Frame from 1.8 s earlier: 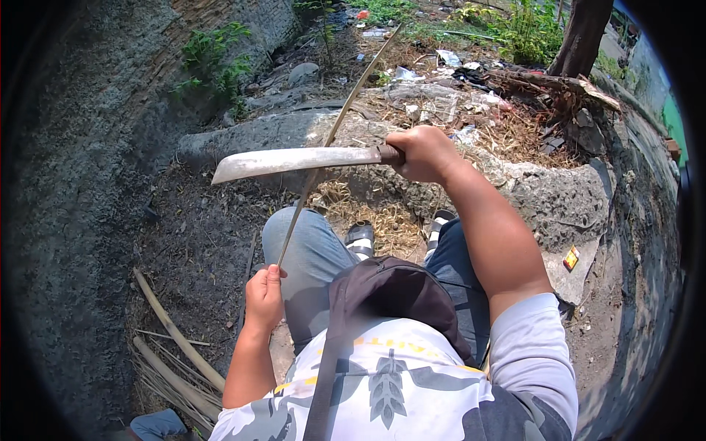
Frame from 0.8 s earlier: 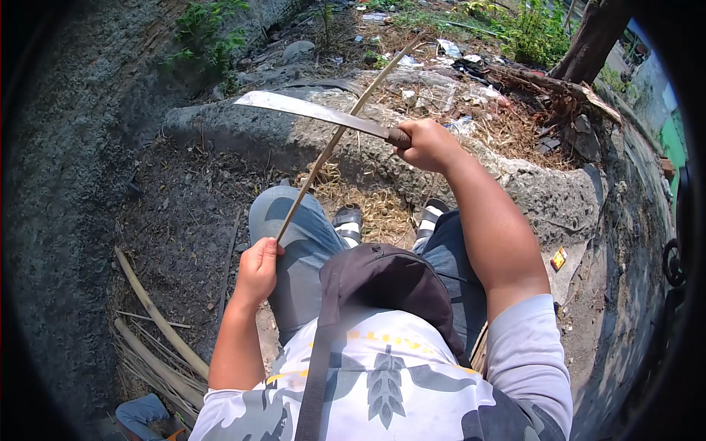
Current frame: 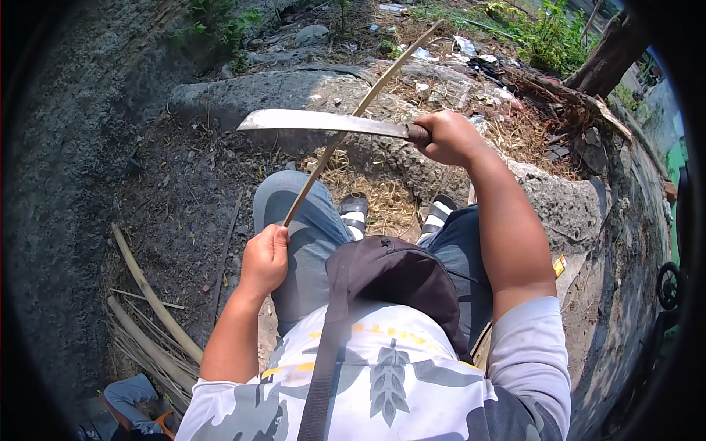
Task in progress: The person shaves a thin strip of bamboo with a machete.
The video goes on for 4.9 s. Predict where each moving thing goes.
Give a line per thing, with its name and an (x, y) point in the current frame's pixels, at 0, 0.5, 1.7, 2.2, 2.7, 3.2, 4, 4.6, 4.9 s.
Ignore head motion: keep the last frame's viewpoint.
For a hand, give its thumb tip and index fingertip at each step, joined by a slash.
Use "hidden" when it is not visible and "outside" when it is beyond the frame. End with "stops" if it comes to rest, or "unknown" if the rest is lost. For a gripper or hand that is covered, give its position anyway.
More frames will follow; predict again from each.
machete with brown handle: (340, 122) (326, 153) (327, 148) (421, 71) (359, 114) (337, 141) (334, 139) (350, 131) (415, 84)
thin bamboo strip: (351, 121) (351, 131) (352, 130) (359, 132) (359, 130) (358, 136) stops
right hand: (425, 146)/(419, 136) (406, 153)/(403, 147) (410, 157)/(405, 149) (448, 130)/(455, 126) (407, 148)/(432, 141) (399, 162)/(411, 150) (402, 161)/(411, 151) (420, 160)/(419, 148) (452, 139)/(452, 134)

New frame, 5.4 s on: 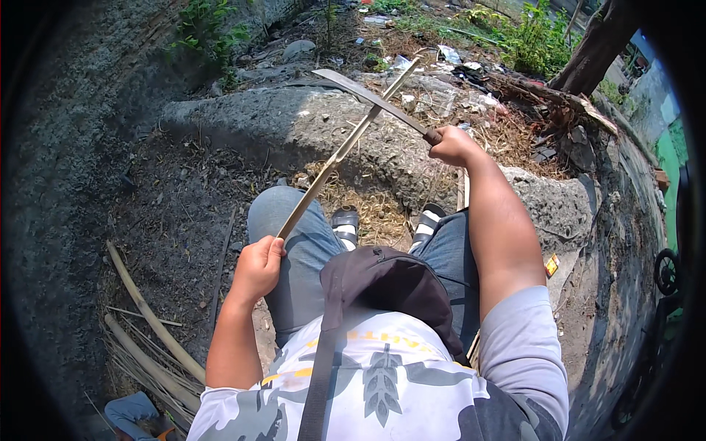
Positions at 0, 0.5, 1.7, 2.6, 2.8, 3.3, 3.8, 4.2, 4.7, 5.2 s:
machete with brown handle: (384, 105) (333, 147) (367, 105) (380, 97) (459, 83) (446, 89) (479, 66) (483, 66) (475, 62) (485, 65)
thin bamboo strip: (344, 150) (343, 144) (343, 142) (354, 142) (358, 143) (341, 124) (344, 124) (344, 125) (342, 140) (345, 176)
left hand: (280, 239)/(280, 254) (275, 239)/(275, 255) (274, 240)/(275, 255) (276, 246)/(276, 258) (276, 244)/(275, 258) (264, 243)/(273, 259) (265, 241)/(274, 259) (265, 240)/(273, 259) (253, 251)/(261, 272) (245, 280)/(251, 300)
right hand: (432, 157)/(432, 149) (412, 162)/(407, 155) (416, 153)/(418, 144) (433, 141)/(435, 134) (449, 128)/(455, 131) (438, 128)/(448, 132) (458, 111)/(465, 116) (460, 104)/(466, 111) (451, 102)/(452, 102) (456, 106)/(460, 94)

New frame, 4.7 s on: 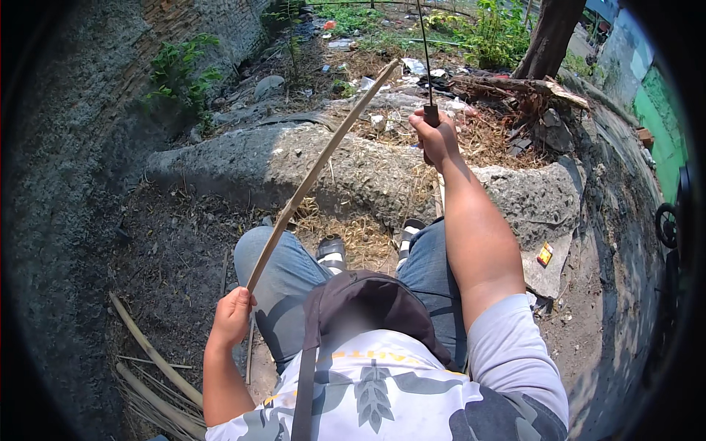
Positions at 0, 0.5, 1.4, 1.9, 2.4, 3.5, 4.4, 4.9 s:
machete with brown handle: (429, 73) (440, 74) (428, 80) (439, 76) (285, 150) (281, 170) (273, 198) (276, 205)
thin bamboo strip: (313, 173) (321, 207) (314, 221) (267, 194) (293, 156) (303, 164) (308, 147) (314, 155)
left hand: (244, 288)/(255, 307) (240, 315)/(249, 334) (229, 323)/(237, 341) (222, 314)/(228, 327) (256, 257)/(250, 267) (273, 262)/(266, 268) (283, 244)/(280, 250) (284, 259)/(281, 264)
right hand: (411, 118)/(414, 117) (417, 121)/(420, 108) (414, 128)/(418, 129) (426, 122)/(428, 120) (365, 169)/(367, 157) (363, 186)/(358, 175) (353, 192)/(349, 182) (358, 194)/(352, 185)

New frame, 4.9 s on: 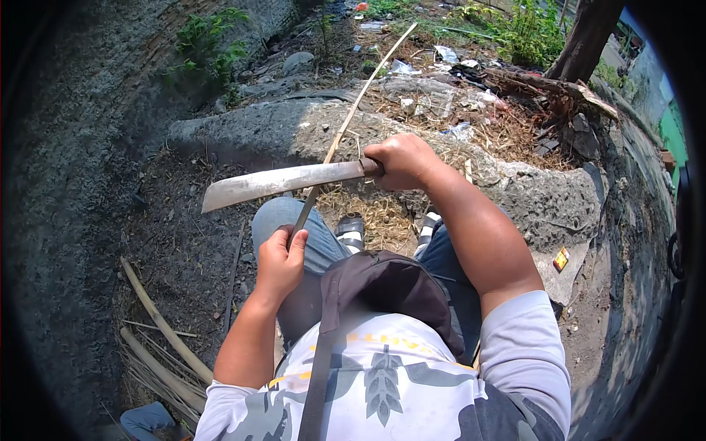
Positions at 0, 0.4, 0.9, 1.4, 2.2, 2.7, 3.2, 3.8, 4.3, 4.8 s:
machete with brown handle: (300, 176) (297, 182) (299, 184) (303, 171) (313, 142) (311, 145) (301, 158) (308, 179) (359, 86) (351, 104)
thin bamboo strip: (343, 129) (342, 130) (345, 126) (345, 128) (331, 136) (334, 136) (337, 140) (336, 140) (321, 130) (336, 151)
left hand: (304, 231)/(300, 237) (302, 236)/(299, 242) (302, 234)/(298, 240) (298, 238)/(294, 244) (285, 250)/(279, 252) (286, 251)/(282, 252) (290, 251)/(288, 253) (277, 249)/(280, 261) (271, 252)/(273, 263) (281, 256)/(283, 267)
right hand: (385, 172)/(379, 163) (381, 178)/(374, 167) (380, 179)/(378, 168) (390, 171)/(384, 161) (392, 165)/(387, 156) (394, 165)/(387, 157) (386, 167)/(383, 158) (392, 165)/(387, 155) (415, 141)/(419, 135) (416, 148)/(409, 140)

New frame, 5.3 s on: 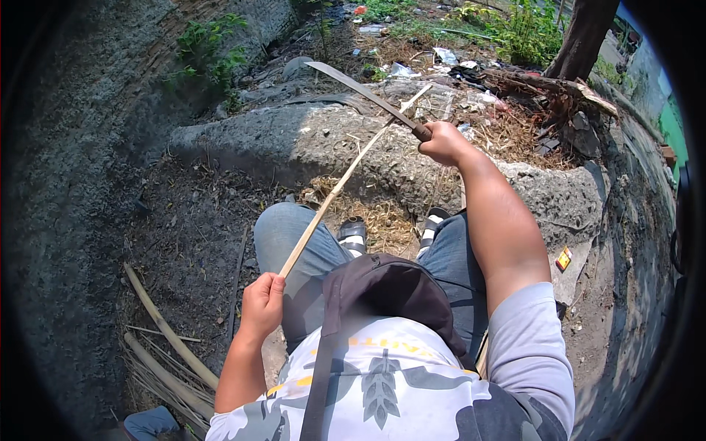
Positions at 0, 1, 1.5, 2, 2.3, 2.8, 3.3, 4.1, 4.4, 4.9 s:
machete with brown handle: (377, 100) (341, 122) (322, 154) (324, 161) (311, 163) (302, 180) (315, 168) (385, 94) (332, 134) (329, 151)
thin bamboo strip: (346, 175) (331, 158) (344, 149) (348, 155) (343, 148) (350, 137) (348, 144) (331, 152) (337, 146) (343, 158)
left hand: (281, 275)/(281, 285) (273, 268)/(277, 282) (284, 263)/(285, 276) (288, 255)/(289, 266) (289, 248)/(290, 260) (300, 233)/(301, 246) (294, 244)/(294, 255) (275, 257)/(274, 267) (284, 249)/(285, 259) (287, 264)/(290, 276)
right hand: (423, 148)/(422, 142) (410, 154)/(407, 147) (404, 169)/(394, 162) (406, 170)/(398, 163) (393, 176)/(389, 169) (385, 181)/(379, 171) (401, 173)/(391, 163) (426, 147)/(426, 140) (404, 164)/(399, 155) (402, 169)/(395, 161)

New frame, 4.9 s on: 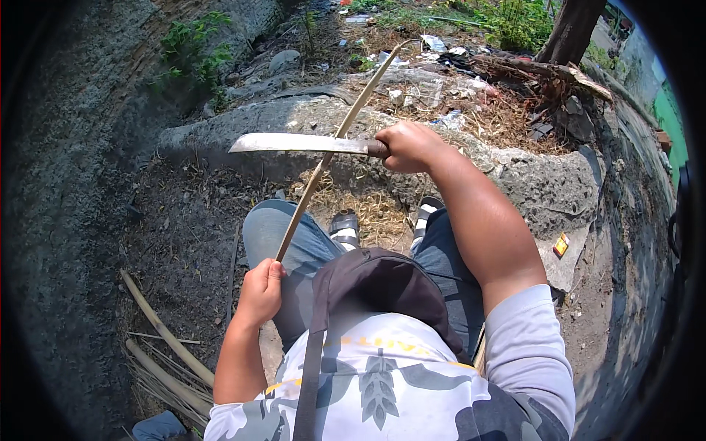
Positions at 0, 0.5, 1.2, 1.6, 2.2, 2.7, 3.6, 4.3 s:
machete with brown handle: (317, 143) (312, 134) (295, 166) (325, 127) (342, 110) (319, 126) (342, 108) (323, 129)
thin bamboo strip: (331, 150) (317, 148) (312, 148) (314, 156) (307, 161) (311, 164) (305, 174) (281, 185)
left hand: (279, 262)/(282, 273) (253, 261)/(254, 274) (253, 262)/(256, 275) (252, 270)/(254, 281) (243, 277)/(246, 289) (243, 284)/(245, 296) (235, 294)/(238, 305) (223, 307)/(228, 319)
right hand: (393, 158)/(385, 151) (396, 155)/(388, 144) (380, 165)/(376, 157) (406, 147)/(397, 141) (413, 140)/(406, 130) (399, 150)/(397, 142) (410, 142)/(407, 136) (397, 153)/(392, 145)

